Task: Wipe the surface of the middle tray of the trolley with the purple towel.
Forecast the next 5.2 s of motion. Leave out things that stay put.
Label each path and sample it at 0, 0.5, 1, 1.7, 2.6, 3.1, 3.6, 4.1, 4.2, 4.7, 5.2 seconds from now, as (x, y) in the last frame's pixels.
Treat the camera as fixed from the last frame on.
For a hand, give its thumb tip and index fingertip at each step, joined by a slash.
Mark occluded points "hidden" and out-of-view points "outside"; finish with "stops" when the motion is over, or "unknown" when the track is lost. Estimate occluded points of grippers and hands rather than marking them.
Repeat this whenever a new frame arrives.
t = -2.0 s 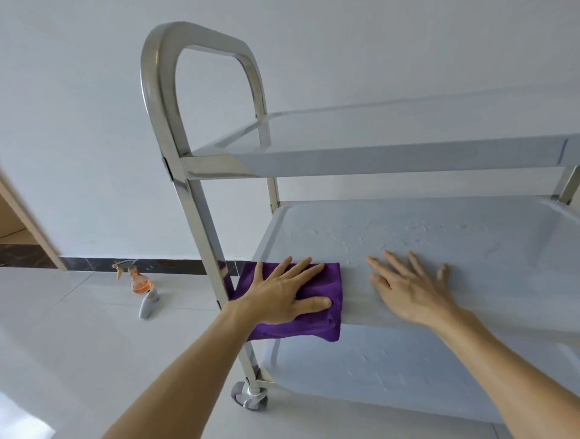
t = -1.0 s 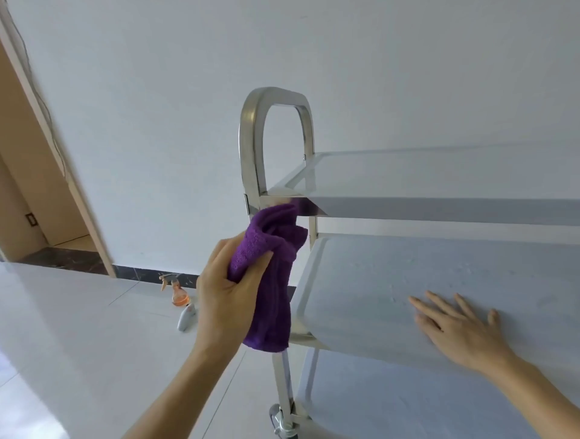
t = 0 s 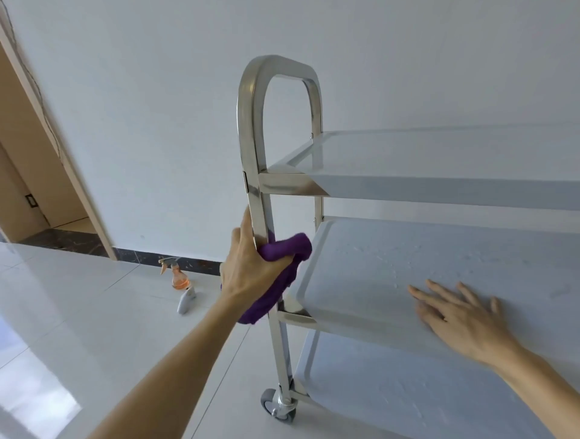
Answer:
purple towel: (276, 272) (282, 275) (276, 338) (337, 292) (386, 296) (316, 252) (355, 281) (321, 240) (331, 238) (378, 267) (327, 266)
left hand: (294, 252)/(260, 224) (292, 255)/(272, 240) (296, 301)/(260, 283) (373, 284)/(353, 256) (415, 307)/(425, 282) (339, 247)/(338, 234) (380, 285)/(383, 264) (340, 235)/(337, 223) (353, 235)/(350, 221) (397, 272)/(409, 256) (355, 265)/(352, 247)
right hand: (417, 305)/(409, 282) (418, 303)/(408, 281) (418, 303)/(409, 283) (420, 314)/(409, 292) (451, 315)/(439, 288) (447, 315)/(437, 284) (443, 312)/(434, 284) (428, 321)/(421, 287) (424, 324)/(416, 290) (420, 332)/(413, 296) (405, 323)/(417, 287)

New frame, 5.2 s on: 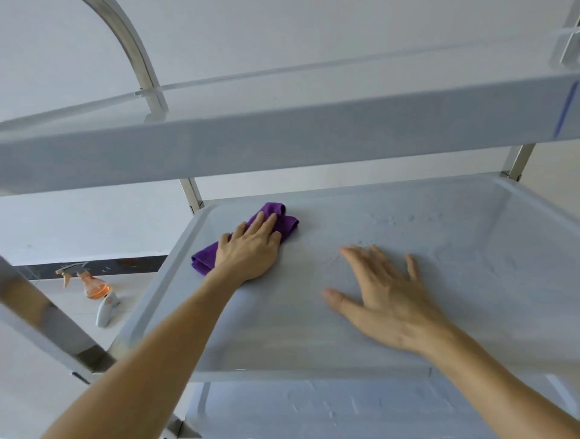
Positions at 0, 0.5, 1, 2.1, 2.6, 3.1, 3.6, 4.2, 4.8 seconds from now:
purple towel: (246, 239) (352, 301) (330, 309) (403, 302) (416, 283) (347, 243) (406, 226) (379, 250) (318, 231)
left hand: (276, 231)/(272, 212) (369, 300)/(384, 264) (258, 271)/(267, 252) (240, 276)/(250, 260) (286, 266)/(289, 242) (273, 261)/(272, 232) (274, 265)/(277, 242) (273, 269)/(280, 242) (267, 262)/(276, 240)
right hand: (328, 286)/(340, 243) (410, 241)/(399, 213) (301, 313)/(288, 285) (382, 307)/(356, 273) (391, 289)/(364, 264) (319, 251)/(307, 230) (379, 215)/(371, 202) (367, 252)/(347, 235) (302, 234)/(288, 218)

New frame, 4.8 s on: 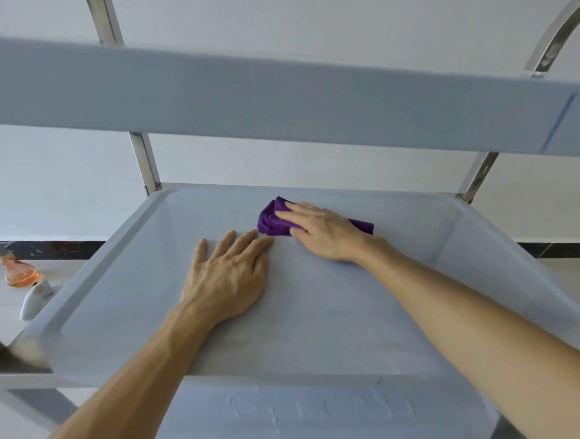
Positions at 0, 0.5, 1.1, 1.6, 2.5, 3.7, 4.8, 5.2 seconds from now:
purple towel: (310, 224) (459, 266) (442, 292) (521, 275) (429, 250) (469, 227) (450, 268) (445, 263)
left hand: (262, 251)/(269, 230) (261, 249)/(269, 235) (354, 265)/(354, 241) (356, 265)/(357, 240) (352, 273)/(353, 243) (364, 293)/(360, 257) (346, 243)/(344, 224) (352, 236)/(356, 239)
right hand: (295, 226)/(279, 209) (438, 266)/(416, 243) (416, 293)/(400, 263) (490, 265)/(478, 246) (409, 249)/(396, 228) (458, 219)/(451, 215) (427, 272)/(410, 246) (424, 263)/(409, 240)

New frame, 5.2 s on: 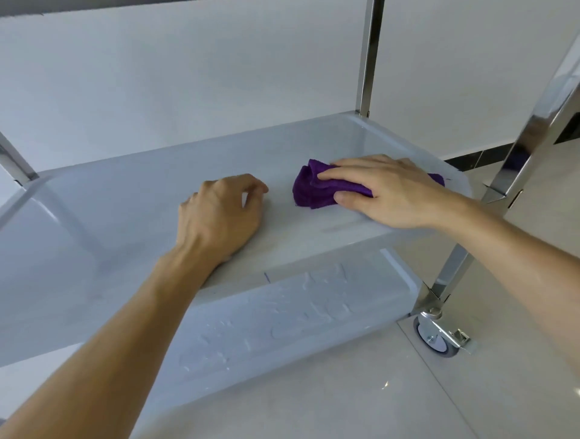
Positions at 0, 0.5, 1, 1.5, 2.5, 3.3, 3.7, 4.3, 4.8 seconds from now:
purple towel: (358, 186) (364, 196) (360, 224) (394, 314) (352, 288) (323, 302) (390, 264) (318, 310) (315, 314)
left hand: (252, 184)/(262, 187) (268, 218)/(275, 219) (269, 216)/(267, 220) (296, 344)/(308, 334) (283, 326)/(281, 306) (275, 325)/(280, 303) (274, 325)/(280, 305) (277, 317)/(277, 298) (351, 331)/(330, 295)
right hand: (337, 192)/(319, 172) (349, 185)/(334, 174) (366, 220)/(348, 202) (406, 307)/(377, 296) (331, 286)/(333, 266) (316, 306)/(307, 285) (389, 263)/(385, 247) (346, 268)/(337, 254) (369, 276)/(361, 263)

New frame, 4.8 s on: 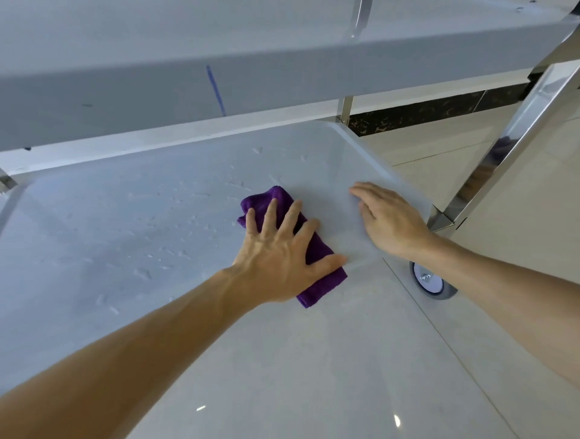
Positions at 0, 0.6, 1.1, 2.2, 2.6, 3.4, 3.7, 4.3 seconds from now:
purple towel: (292, 244) (143, 301) (255, 260) (169, 291) outside (3, 312) (57, 353) (120, 311)
left hand: (341, 261)/(313, 224) (189, 330)/(167, 237) (298, 289)/(268, 218) (196, 336)/(187, 253) (12, 327)/(35, 281) (47, 281)/(26, 244) (94, 316)/(86, 269) (78, 284)/(117, 268)
right hand: (364, 202)/(353, 188) (331, 201)/(321, 189) (311, 210)/(302, 191) (307, 211)/(299, 195) (293, 212)/(289, 202) (202, 253)/(200, 224) (202, 264)/(203, 233) (123, 369)/(134, 309)

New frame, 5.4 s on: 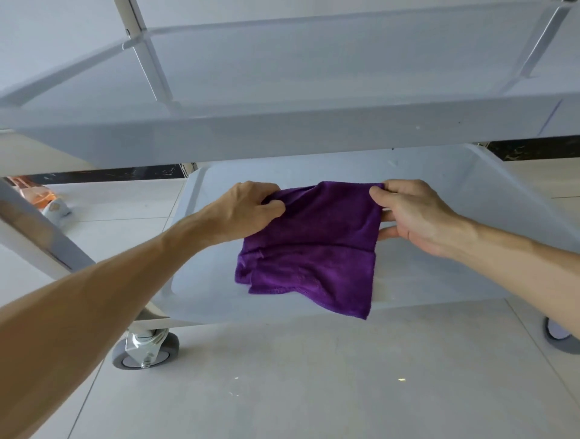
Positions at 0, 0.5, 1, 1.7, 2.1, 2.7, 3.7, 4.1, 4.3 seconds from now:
purple towel: (313, 246) (313, 239) (314, 236) (314, 227) (315, 225) (324, 231) (282, 224) (249, 206) (206, 192)
left hand: (276, 205)/(264, 214) (267, 217)/(270, 221) (278, 269)/(282, 259) (284, 174)/(293, 176) (276, 257)/(282, 246) (328, 216)/(334, 201) (311, 215)/(315, 195) (254, 200)/(274, 179) (221, 180)/(205, 160)
right hand: (370, 192)/(361, 205) (342, 262)/(347, 250) (370, 271)/(366, 268) (359, 186)/(357, 182) (349, 256)/(346, 252) (378, 221)/(373, 209) (378, 228)/(371, 210) (375, 233)/(371, 215) (371, 231)/(370, 220)

